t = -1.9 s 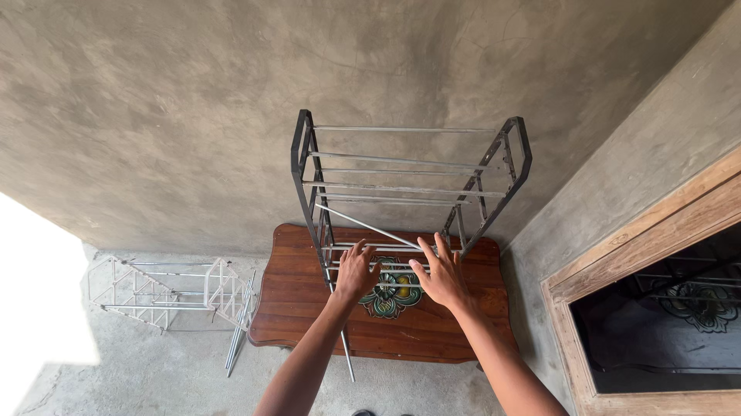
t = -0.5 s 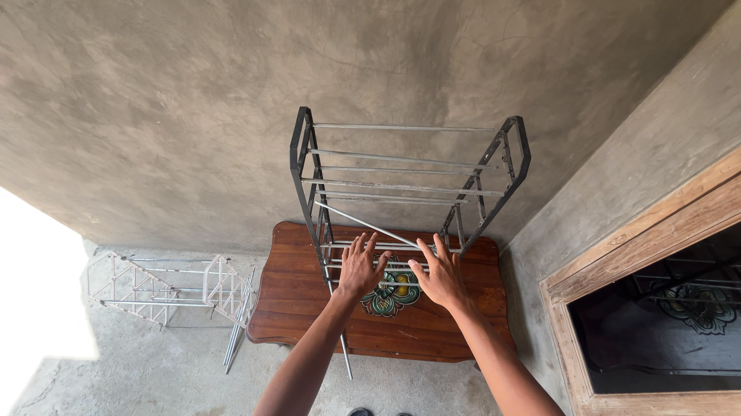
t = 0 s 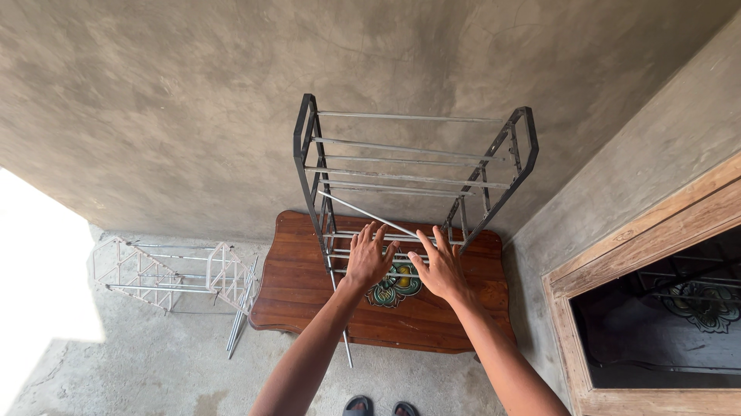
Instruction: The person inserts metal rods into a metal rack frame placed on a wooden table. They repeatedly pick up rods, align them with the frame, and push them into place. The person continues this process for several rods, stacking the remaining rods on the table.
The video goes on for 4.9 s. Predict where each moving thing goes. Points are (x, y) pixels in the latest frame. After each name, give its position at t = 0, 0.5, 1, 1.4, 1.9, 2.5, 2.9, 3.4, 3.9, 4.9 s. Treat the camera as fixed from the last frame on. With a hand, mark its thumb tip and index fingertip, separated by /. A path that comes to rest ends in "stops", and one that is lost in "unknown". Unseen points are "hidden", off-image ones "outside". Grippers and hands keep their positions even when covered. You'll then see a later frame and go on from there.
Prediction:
black metal shoe rack: (409, 185) (409, 185) (409, 185) (409, 185) (409, 185) (409, 185) (409, 185) (409, 185) (417, 174) (419, 172)
silver metal rod: (376, 218) (376, 218) (376, 218) (376, 218) (376, 218) (376, 218) (376, 218) (392, 214) (395, 217) (413, 241)
left hand: (397, 242)/(382, 223) (398, 245)/(385, 227) (402, 250)/(386, 232) (405, 257)/(389, 241) (403, 264)/(388, 248) (357, 254)/(341, 235) (347, 243)/(337, 232) (333, 240)/(317, 227) (324, 195)/(314, 179) (316, 186)/(313, 172)
right hand: (410, 254)/(420, 231) (411, 257)/(420, 234) (419, 259)/(426, 235) (443, 260)/(452, 231) (443, 263)/(451, 234) (419, 253)/(424, 228) (405, 241)/(411, 220) (413, 228)/(419, 219) (404, 223)/(407, 222) (421, 248)/(428, 255)

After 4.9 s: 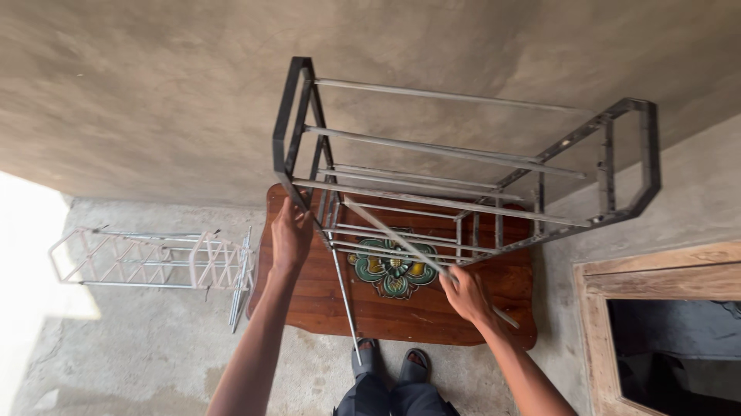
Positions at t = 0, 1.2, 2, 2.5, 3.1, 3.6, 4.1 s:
black metal shoe rack: (440, 179) (432, 179) (428, 178) (430, 179) (435, 177) (412, 199) (412, 199)
silver metal rod: (431, 263) (639, 183) (634, 176) (624, 184) (503, 269) (398, 324) (404, 321)
left hand: (309, 212)/(303, 194) (314, 208)/(312, 195) (315, 206)/(310, 196) (312, 211)/(303, 180) (313, 215)/(304, 190) (334, 304)/(324, 296) (354, 325)/(341, 320)
right hand: (441, 276)/(449, 282) (550, 217)/(548, 220) (548, 214)/(548, 215) (561, 224)/(578, 219) (501, 294)/(501, 315) (422, 345)/(431, 356) (425, 349)/(429, 359)

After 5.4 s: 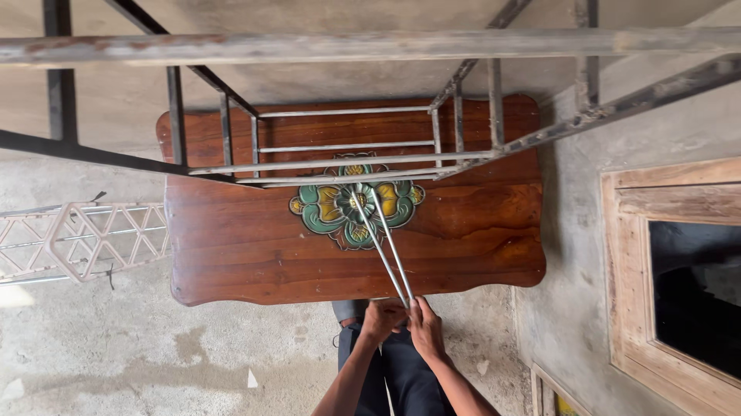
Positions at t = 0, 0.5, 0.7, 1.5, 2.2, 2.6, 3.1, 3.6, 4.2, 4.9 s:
black metal shoe rack: (347, 104) (347, 104) (347, 104) (347, 104) (347, 104) (347, 104) (347, 104) (347, 104) (347, 104) (344, 43)
silver metal rod: (394, 251) (537, 224) (527, 186) (490, 182) (486, 189) (477, 190) (477, 198) (372, 361) stops
silver metal rod: (381, 252) (502, 234) (492, 198) (470, 190) (473, 193) (467, 192) (468, 198) (365, 359) stops
silver metal rod: (370, 46) (370, 46) (370, 46) (370, 46) (370, 46) (370, 46) (370, 46) (370, 46) (370, 46) (382, 59)
left hand: (408, 312)/(407, 307) (408, 283)/(410, 279) (399, 278)/(400, 273) (368, 297)/(371, 292) (366, 298)/(368, 293) (367, 299)/(369, 294) (370, 299)/(371, 295) (307, 275)/(299, 295) outside outside
right hand: (412, 302)/(408, 301) (502, 297)/(505, 292) (485, 246)/(484, 251) (456, 233)/(464, 225) (465, 227)/(466, 217) (452, 229)/(461, 216) (455, 264)/(464, 253) (440, 338)/(440, 324) (169, 285)/(116, 252) outside

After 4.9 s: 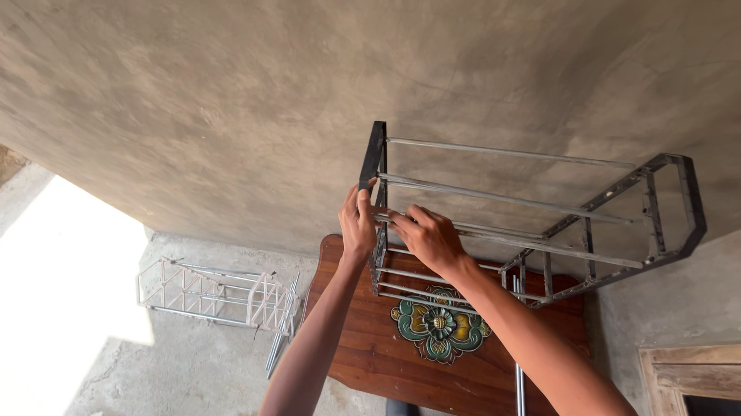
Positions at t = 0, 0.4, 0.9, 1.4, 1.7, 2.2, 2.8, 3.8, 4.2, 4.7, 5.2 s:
silver metal rod: (507, 240) (500, 236) (503, 237) (504, 240) (499, 245) (488, 256) (432, 266) (324, 269) (337, 229) (349, 215) (349, 215)
left hand: (361, 189)/(374, 179) (356, 181)/(375, 177) (353, 176)/(381, 191) (351, 178)/(380, 191) (347, 175)/(376, 189) (347, 176)/(369, 184) (393, 246)/(383, 227) (361, 187)/(349, 199) (367, 170)/(362, 188) (369, 172)/(369, 209) (367, 173)/(366, 214)
right hand: (394, 230)/(392, 217) (388, 220)/(389, 214) (383, 222)/(387, 216) (382, 220)/(389, 223) (384, 220)/(399, 226) (388, 225)/(394, 223) (407, 250)/(400, 249) (430, 229)/(436, 216) (414, 194)/(422, 172) (404, 191)/(408, 183) (400, 191)/(407, 188)

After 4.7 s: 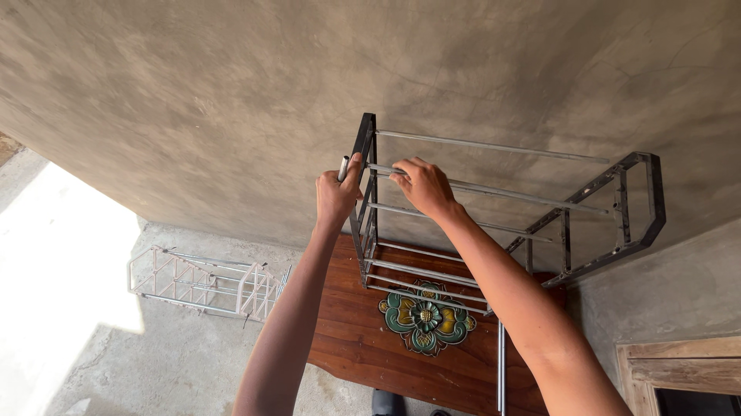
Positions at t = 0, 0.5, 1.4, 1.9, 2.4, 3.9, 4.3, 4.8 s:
silver metal rod: (338, 196) (338, 196) (338, 196) (336, 197) (336, 196) (331, 218) (332, 229) (355, 214)
silver metal rod: (486, 190) (485, 188) (483, 189) (483, 191) (483, 186) (473, 204) (453, 194) (431, 239)
left hand: (359, 155)/(357, 191) (357, 157)/(354, 195) (358, 157)/(354, 196) (356, 157)/(355, 195) (356, 156)/(355, 195) (351, 159)/(353, 195) (349, 159)/(345, 177) (394, 199)/(381, 206)
right hand: (391, 177)/(395, 170) (387, 177)/(395, 175) (388, 176)/(394, 178) (386, 180)/(391, 175) (383, 174)/(391, 173) (402, 165)/(407, 173) (417, 148)/(408, 159) (416, 194)/(405, 194)

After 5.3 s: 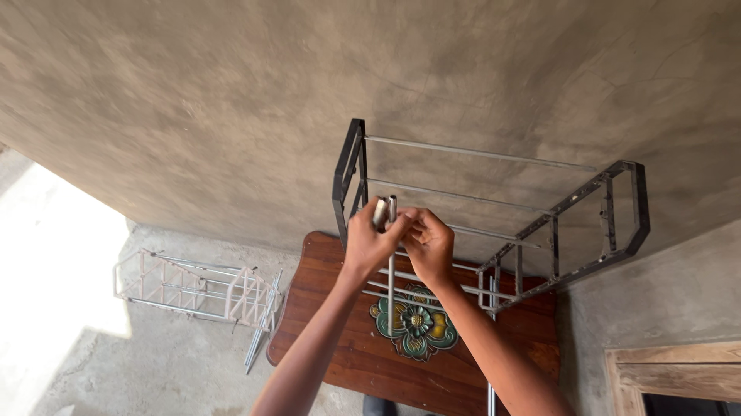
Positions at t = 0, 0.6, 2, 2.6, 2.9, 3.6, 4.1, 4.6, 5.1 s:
silver metal rod: (375, 225) (404, 279) (341, 135) stops
silver metal rod: (391, 268) (386, 226) (290, 196) (291, 214) (291, 213) (287, 215) stops
silver metal rod: (480, 154) (480, 154) (480, 154) (478, 158) (480, 158) (485, 165) stops
left hand: (409, 209)/(392, 220) (403, 198)/(407, 218) (368, 136)/(348, 151) (366, 138)/(349, 159) (365, 137)/(349, 159) (363, 139)/(347, 163) stops
right hand: (393, 228)/(395, 216) (407, 234)/(402, 224) (409, 156)/(411, 137) (400, 152)/(415, 146) (399, 148)/(415, 151) (398, 150)/(415, 158) (396, 151)/(411, 160) (394, 149)/(413, 163) (386, 146)/(399, 148)

